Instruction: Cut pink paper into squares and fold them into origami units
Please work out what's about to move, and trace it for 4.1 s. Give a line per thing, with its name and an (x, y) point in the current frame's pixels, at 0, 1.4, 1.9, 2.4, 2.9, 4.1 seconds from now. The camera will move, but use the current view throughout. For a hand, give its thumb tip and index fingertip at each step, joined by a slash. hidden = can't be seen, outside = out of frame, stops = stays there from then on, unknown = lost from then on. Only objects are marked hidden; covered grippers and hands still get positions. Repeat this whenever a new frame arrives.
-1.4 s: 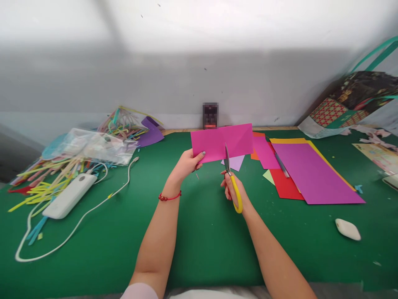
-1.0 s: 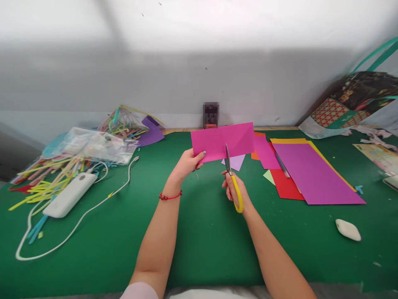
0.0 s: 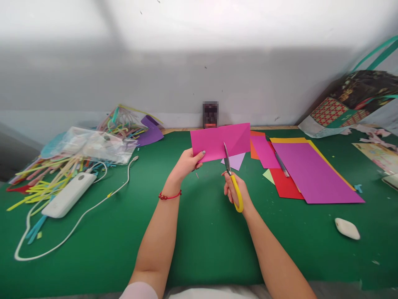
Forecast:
pink paper sheet: (220, 142) (224, 149) (224, 153) stops
left hand: (207, 152)/(200, 158) (213, 158)/(206, 165) (212, 162)/(203, 173) (213, 164)/(204, 175) (213, 164)/(206, 172) (214, 160)/(207, 170)
right hand: (225, 173)/(221, 176) (230, 172)/(222, 173) (230, 173)/(222, 173) (231, 172)/(222, 176) (229, 172)/(221, 176) (230, 172)/(227, 185)

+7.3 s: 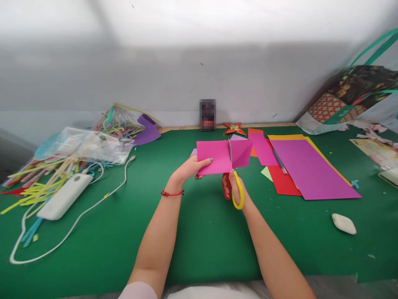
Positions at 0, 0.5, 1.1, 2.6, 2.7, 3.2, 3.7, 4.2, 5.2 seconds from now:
scissors with yellow and red handles: (233, 174) (233, 174) (233, 174) (235, 175) (235, 175) (237, 174) (245, 170) (245, 171) (255, 169)
pink paper sheet: (218, 156) (218, 156) (218, 157) (191, 171) (190, 172) (188, 162) stops
creased pink paper piece: hidden hidden hidden (227, 164) (227, 164) (227, 164) (231, 164) (226, 161) (234, 156)
left hand: (213, 160)/(205, 171) (214, 161)/(205, 172) (214, 161)/(206, 172) (189, 169)/(186, 172) (186, 166)/(184, 169) (182, 151)/(177, 146) (228, 178)/(230, 169) (222, 174)/(227, 171) (218, 157)/(219, 152)
right hand: (232, 169)/(227, 184) (228, 170)/(229, 184) (228, 170)/(228, 185) (235, 165)/(225, 176) (234, 165)/(224, 176) (237, 165)/(227, 176) (249, 163)/(233, 169) (247, 163)/(234, 168) (241, 167)/(244, 174)

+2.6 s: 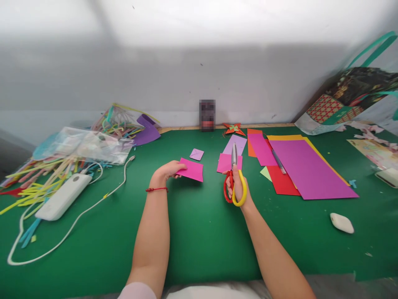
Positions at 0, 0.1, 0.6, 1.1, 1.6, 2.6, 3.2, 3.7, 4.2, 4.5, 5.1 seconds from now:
scissors with yellow and red handles: (235, 174) (235, 174) (236, 174) (245, 170) (245, 171) (254, 169) (246, 169) (250, 171) (248, 171) (242, 173) (253, 172)
pink paper sheet: (191, 170) (190, 171) (188, 161) stops
creased pink paper piece: (227, 164) (227, 164) (227, 164) (230, 164) (225, 161) (234, 156) (233, 151) (236, 151) (234, 152) (226, 155) (225, 153)
left hand: (189, 169)/(185, 172) (186, 166)/(183, 169) (181, 151)/(177, 146) (228, 178)/(229, 169) (222, 174)/(226, 171) (218, 157)/(219, 152) (217, 153)/(217, 157) (219, 154)/(219, 161) (213, 148)/(215, 164) (211, 149)/(216, 163) (214, 156)/(210, 157)
right hand: (234, 165)/(224, 176) (234, 165)/(224, 176) (237, 165)/(226, 176) (249, 163)/(233, 169) (247, 163)/(234, 168) (241, 167)/(244, 174) (234, 167)/(235, 176) (237, 169)/(237, 175) (234, 170)/(235, 178) (229, 173)/(228, 177) (248, 163)/(240, 165)

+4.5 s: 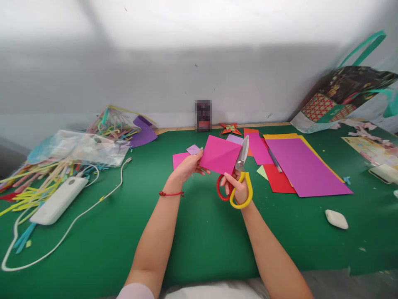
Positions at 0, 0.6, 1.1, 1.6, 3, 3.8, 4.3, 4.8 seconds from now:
scissors with yellow and red handles: (238, 173) (248, 172) (244, 173) (239, 176) (240, 173) (241, 172) (249, 171) (252, 164)
creased pink paper piece: (220, 155) (219, 153) (224, 164) (221, 160) (215, 162) (212, 154) (215, 159) (214, 166)
left hand: (207, 150)/(212, 164) (210, 157)/(205, 158) (213, 166)/(208, 164) (210, 158)/(206, 158) (204, 154)/(208, 153) (203, 148)/(206, 150) (198, 152)/(199, 152) (196, 162)/(195, 164)
right hand: (225, 173)/(224, 177) (243, 163)/(236, 165) (238, 164)/(233, 172) (229, 172)/(230, 177) (230, 171)/(232, 180) (229, 168)/(231, 173) (236, 168)/(236, 165) (237, 166)/(239, 169)

